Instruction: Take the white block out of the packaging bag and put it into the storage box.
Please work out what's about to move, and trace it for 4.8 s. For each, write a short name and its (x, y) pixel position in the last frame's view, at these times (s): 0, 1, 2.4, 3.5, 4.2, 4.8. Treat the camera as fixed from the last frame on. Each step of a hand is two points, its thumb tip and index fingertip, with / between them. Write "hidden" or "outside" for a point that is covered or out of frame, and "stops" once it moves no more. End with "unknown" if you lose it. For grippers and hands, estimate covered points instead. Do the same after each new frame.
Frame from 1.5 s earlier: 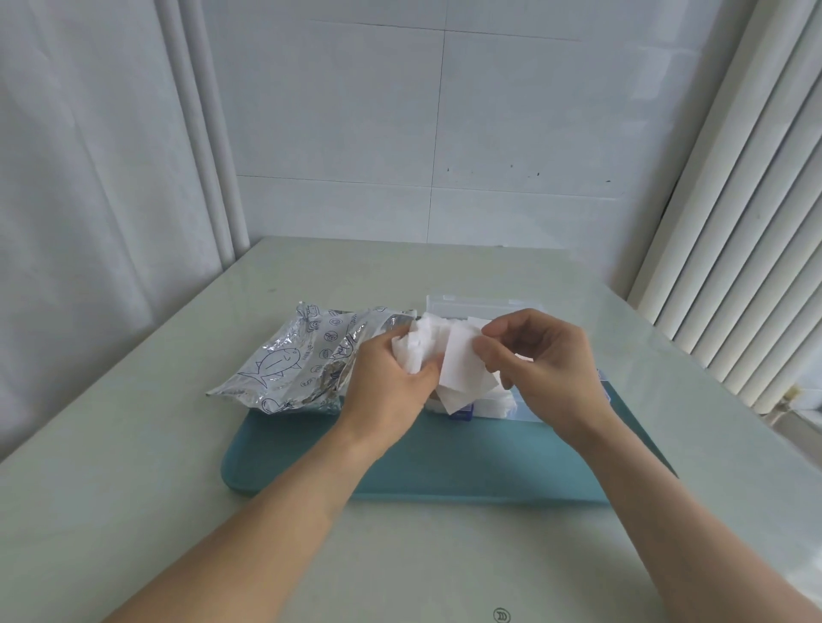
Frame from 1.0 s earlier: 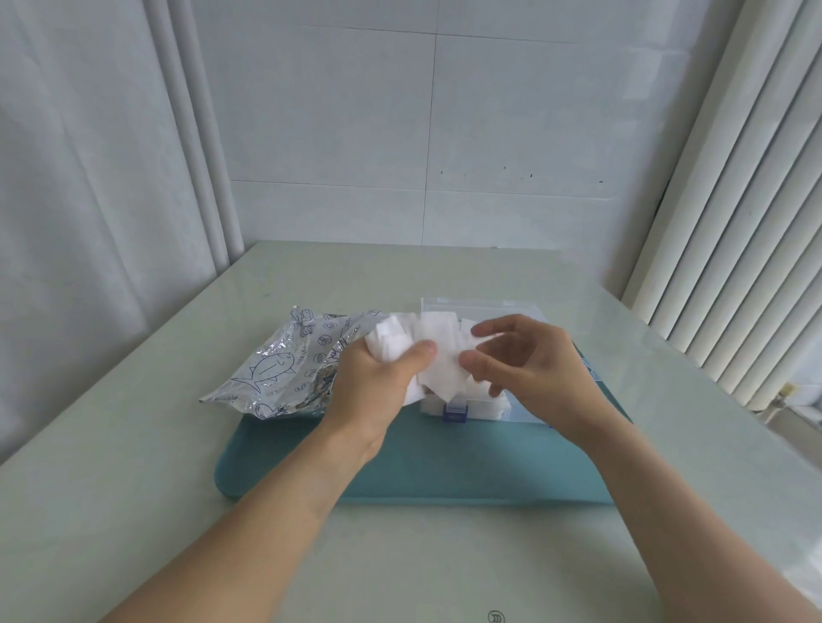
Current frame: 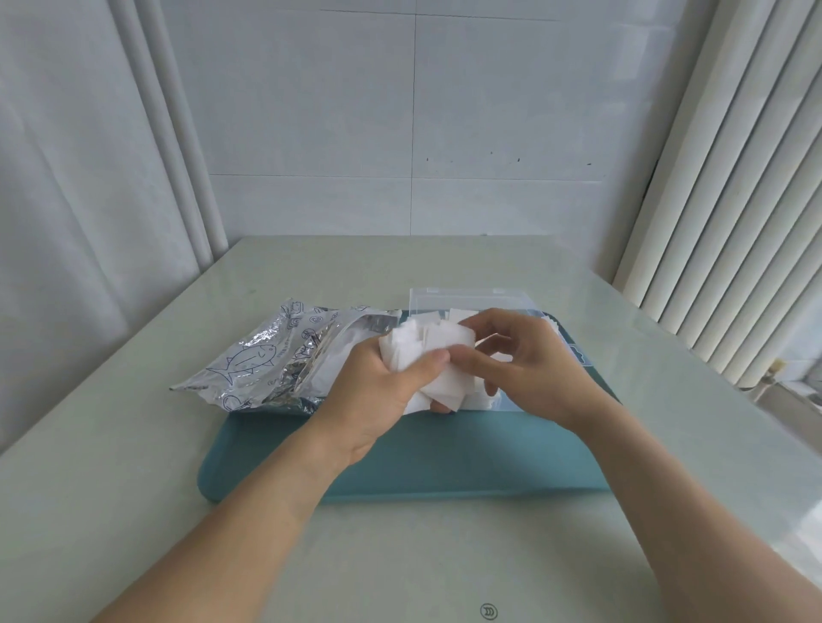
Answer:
stack of white pads: (430, 362) (422, 363) (449, 335) (409, 366) (421, 390) (428, 399)
left hand: (442, 353)/(449, 353) (414, 325)/(428, 335) (414, 337)/(425, 343) (426, 344)/(440, 345) (461, 355)/(473, 351) (471, 373)/(482, 372)
right hand: (452, 351)/(455, 338) (433, 367)/(446, 361) (469, 329)/(485, 319) (447, 353)/(444, 304) (422, 466)/(410, 324) (414, 458)/(411, 362)

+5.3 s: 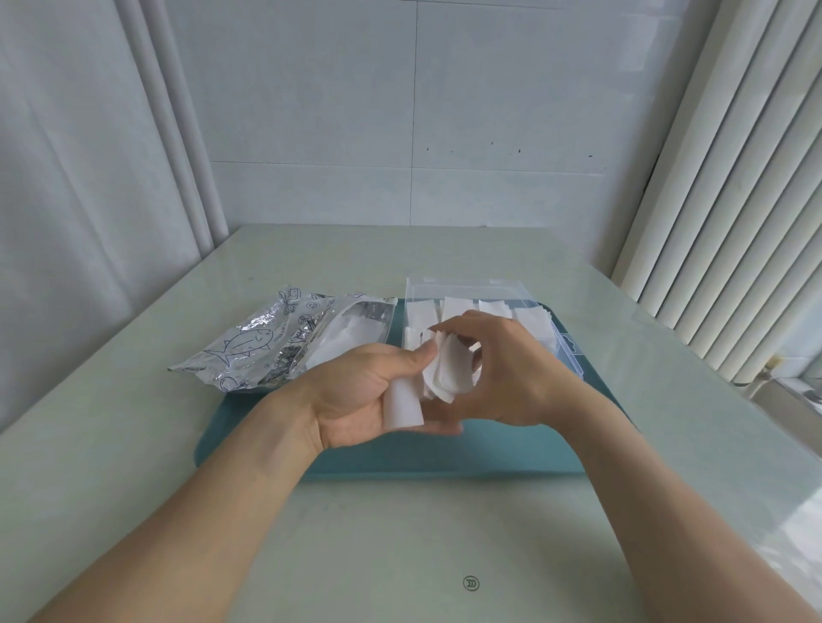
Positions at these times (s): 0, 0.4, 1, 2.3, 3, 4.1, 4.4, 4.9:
stack of white pads: (437, 372) (469, 349) (432, 373) (462, 448) (507, 309) (465, 346) (464, 354) (461, 342)
single white pad: (402, 405) (392, 396) (479, 564) hidden hidden hidden hidden hidden
left hand: (441, 348)/(471, 364) (428, 333)/(451, 361) (469, 374)/(467, 373) (482, 343)/(519, 428) (482, 358)/(470, 364) (461, 362)/(461, 347) (474, 356)/(457, 359) (402, 293)/(378, 261)
right hand: (423, 408)/(420, 340) (455, 390)/(448, 348) (416, 438)/(408, 328) (437, 434)/(474, 404) (508, 313)/(496, 315) (464, 372)/(471, 348) (462, 367)/(467, 362) (439, 297)/(437, 281)

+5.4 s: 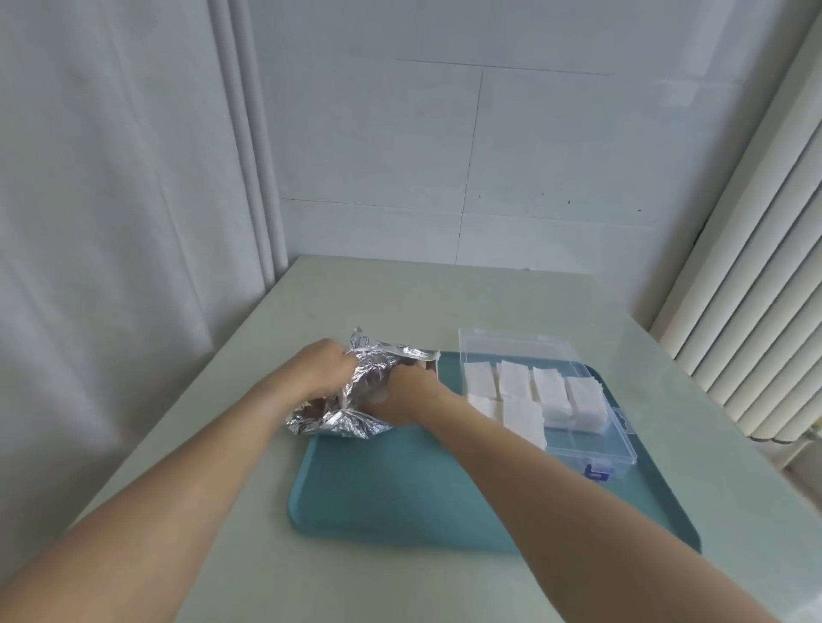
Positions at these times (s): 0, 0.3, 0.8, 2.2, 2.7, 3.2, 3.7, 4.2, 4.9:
stack of white pads: hidden hidden (391, 381) (490, 386) (493, 386) (489, 418) (489, 416) (478, 390) (491, 419)
left hand: (347, 357)/(338, 374) (358, 344)/(345, 366) (364, 339)/(355, 359) (481, 380)/(482, 371) (474, 391)/(483, 382) (493, 382)/(520, 405) (502, 381)/(526, 408) (474, 361)/(498, 362) (509, 386)/(528, 405)
right hand: (364, 389)/(390, 389) (379, 397)/(389, 387) (397, 378)/(392, 378) (506, 392)/(491, 370) (531, 363)/(525, 381) (486, 408)/(499, 403) (489, 407)/(511, 395) (504, 392)/(503, 394) (495, 415)/(516, 407)

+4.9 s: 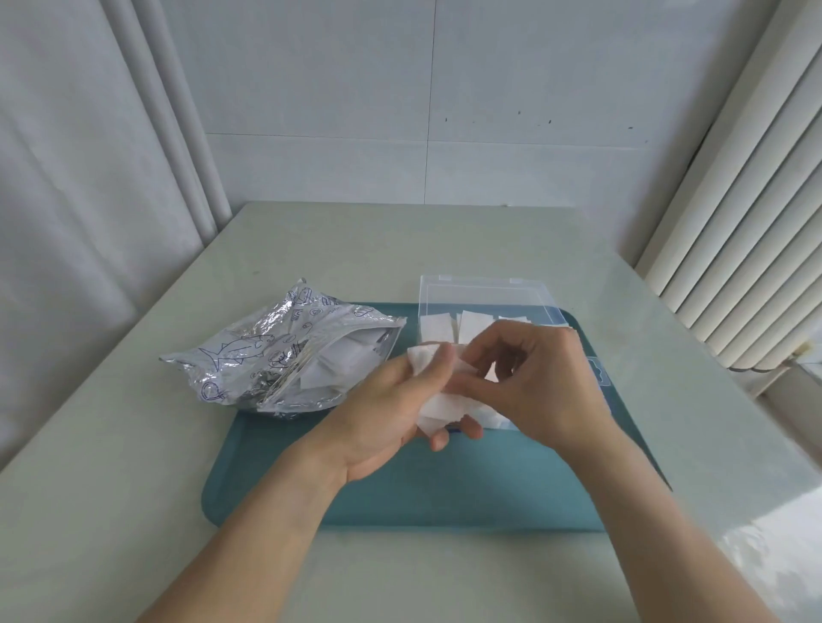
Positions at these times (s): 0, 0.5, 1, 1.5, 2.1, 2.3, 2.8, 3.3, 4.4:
stack of white pads: (439, 388) (436, 361) (432, 372) (437, 363) (444, 397) (429, 374) (407, 367) (446, 438) (434, 367)
left hand: (457, 348)/(484, 368) (437, 349)/(463, 333) (453, 344)/(479, 365) (441, 341)/(462, 337) (450, 345)/(491, 375) (443, 352)/(468, 358) (417, 340)/(436, 345) (471, 380)/(490, 434) (437, 343)/(456, 365)
right hand: (445, 383)/(468, 372) (507, 322)/(494, 334) (444, 358)/(467, 359) (481, 345)/(481, 353) (459, 379)/(460, 383) (458, 363)/(472, 354) (529, 323)/(538, 331) (456, 394)/(458, 376) (499, 346)/(505, 345)

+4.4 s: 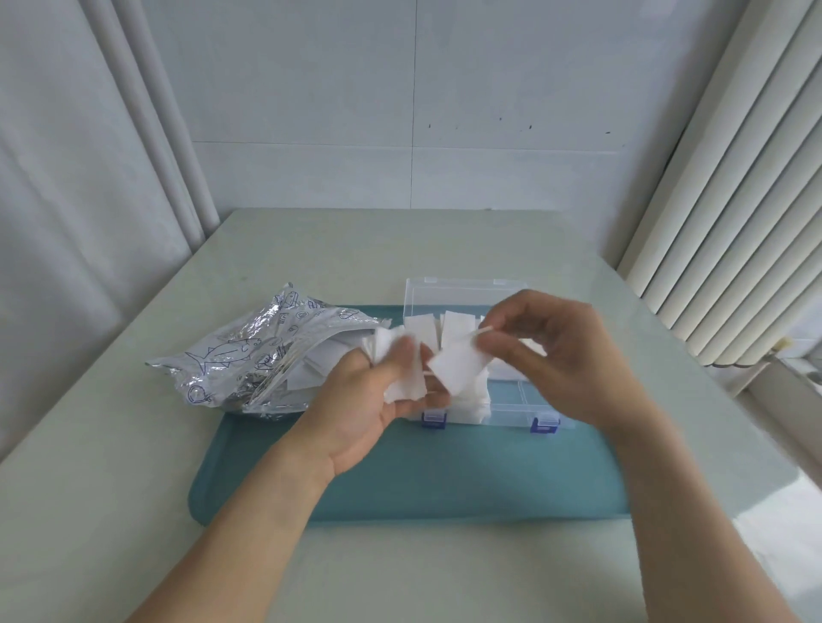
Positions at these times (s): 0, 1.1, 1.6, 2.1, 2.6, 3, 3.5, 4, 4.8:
stack of white pads: (411, 362) (516, 388) (506, 388) (501, 405) stops
stack of white pads: hidden hidden hidden hidden hidden (344, 327) (431, 317) (451, 345) (451, 355)
silver foil packaging bag: (267, 355) (267, 355) (267, 355) (289, 358) (272, 358) (272, 355) stops
left hand: (417, 340)/(436, 361) (460, 382)/(477, 375) (466, 382)/(470, 386) (311, 346)/(279, 336) (273, 308)/(255, 348) (307, 315)/(281, 319) (408, 306)/(405, 302) (400, 354)/(424, 338) (410, 367)/(426, 359)
right hand: (476, 341)/(481, 340) (514, 379)/(521, 356) (495, 393)/(540, 378) (446, 333)/(456, 336) (308, 373)/(318, 354) (362, 304)/(365, 315) (439, 313)/(427, 324) (454, 340)/(454, 342) (487, 323)/(482, 333)

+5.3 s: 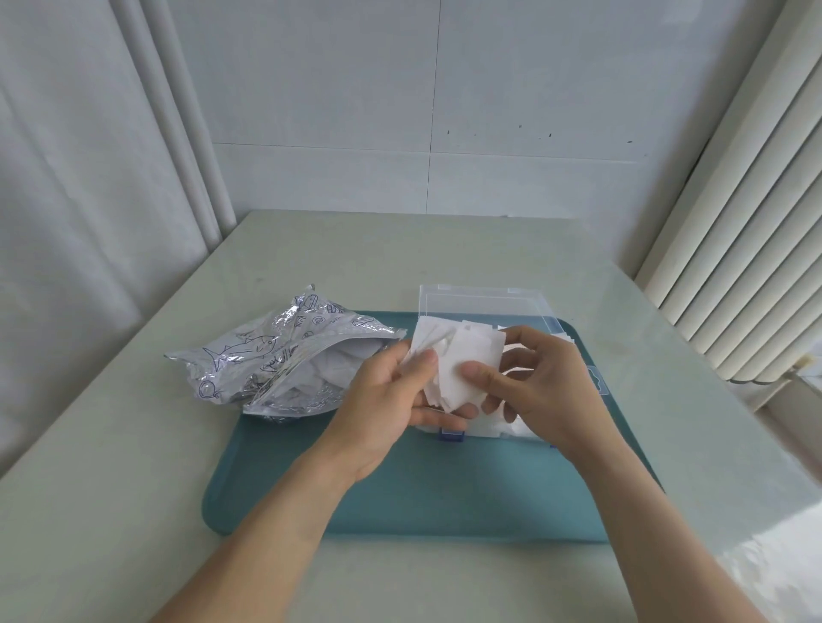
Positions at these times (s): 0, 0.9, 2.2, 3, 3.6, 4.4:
stack of white pads: (456, 361) (443, 399) (467, 372) (462, 374) (431, 377) (452, 402)
left hand: (433, 353)/(455, 356) (445, 340)/(496, 365) (448, 344)/(479, 377) (435, 331)/(494, 368) (438, 355)/(460, 350) (452, 389)/(457, 394)
right hand: (464, 367)/(478, 352) (433, 429)/(443, 338) (482, 371)/(470, 375) (488, 361)/(483, 352) (512, 319)/(503, 345) (471, 425)/(492, 405)

